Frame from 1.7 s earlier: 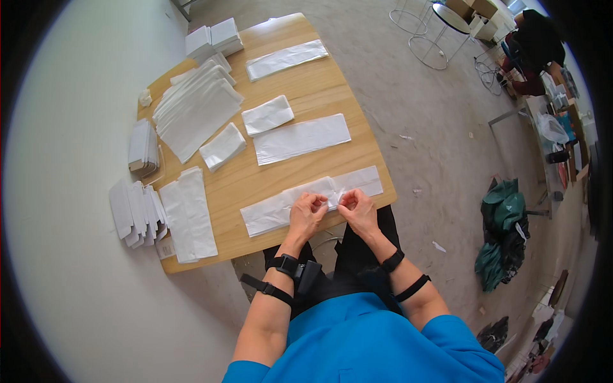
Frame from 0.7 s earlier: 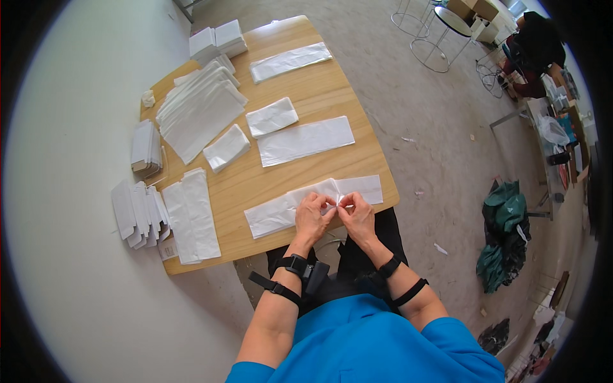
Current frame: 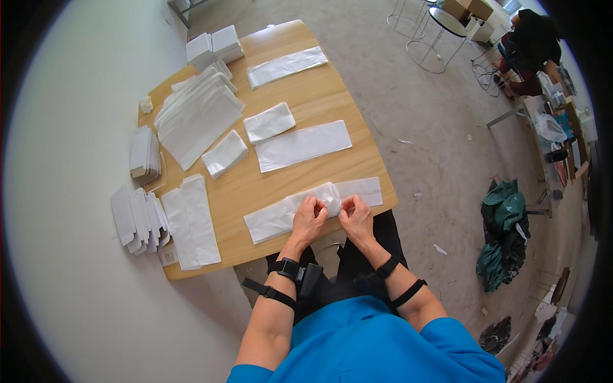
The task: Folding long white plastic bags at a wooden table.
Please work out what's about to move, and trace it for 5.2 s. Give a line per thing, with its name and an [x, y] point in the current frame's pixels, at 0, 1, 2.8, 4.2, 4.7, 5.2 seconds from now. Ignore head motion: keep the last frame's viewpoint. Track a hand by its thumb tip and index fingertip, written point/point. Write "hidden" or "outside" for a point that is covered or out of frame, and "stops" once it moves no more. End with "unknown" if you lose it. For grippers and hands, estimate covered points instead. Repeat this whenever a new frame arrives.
long white plastic bag: [306, 205] [304, 208] [298, 211] [280, 215] stops
left hand: [326, 209]/[321, 208] [322, 205]/[318, 208] [334, 209]/[331, 195] [300, 205]/[291, 198] [293, 208]/[276, 199] [293, 209]/[279, 199]
right hand: [342, 210]/[345, 205] [332, 198]/[341, 192] [377, 187]/[383, 188] [309, 215]/[311, 212] [339, 192]/[344, 194] [338, 198]/[346, 195]

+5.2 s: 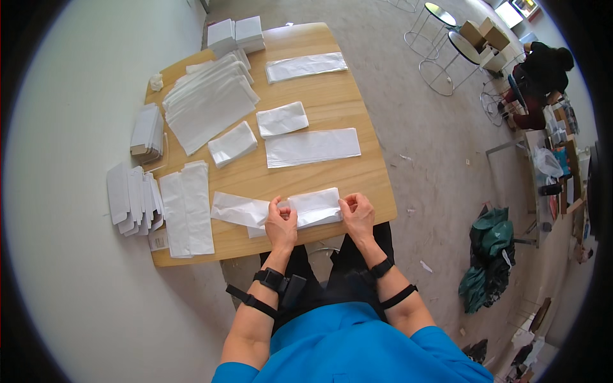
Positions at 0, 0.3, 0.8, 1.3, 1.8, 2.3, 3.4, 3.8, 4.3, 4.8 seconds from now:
long white plastic bag: [283, 213] [283, 214] [281, 213] [282, 213] [285, 214] [281, 213] [280, 217] [286, 211] [288, 212] [322, 208]
left hand: [293, 208]/[280, 198] [295, 209]/[281, 199] [294, 208]/[281, 197] [291, 208]/[282, 197] [323, 210]/[327, 198] [300, 211]/[292, 196] [240, 232]/[239, 225] [244, 212]/[239, 210] [243, 232]/[243, 227] [277, 234]/[280, 210]
right hand: [340, 204]/[348, 202] [341, 209]/[348, 205] [340, 209]/[348, 206] [349, 203]/[353, 204] [342, 229]/[346, 219] [330, 200]/[331, 194] [230, 227]/[226, 216] [224, 202]/[224, 196] [319, 191]/[323, 178] [374, 195]/[375, 178]

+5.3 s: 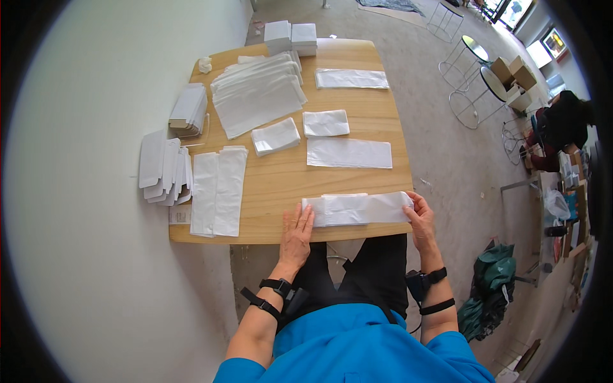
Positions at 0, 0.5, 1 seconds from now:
right hand: [405, 205]/[407, 193] [404, 208]/[408, 197] [357, 216]/[356, 202]

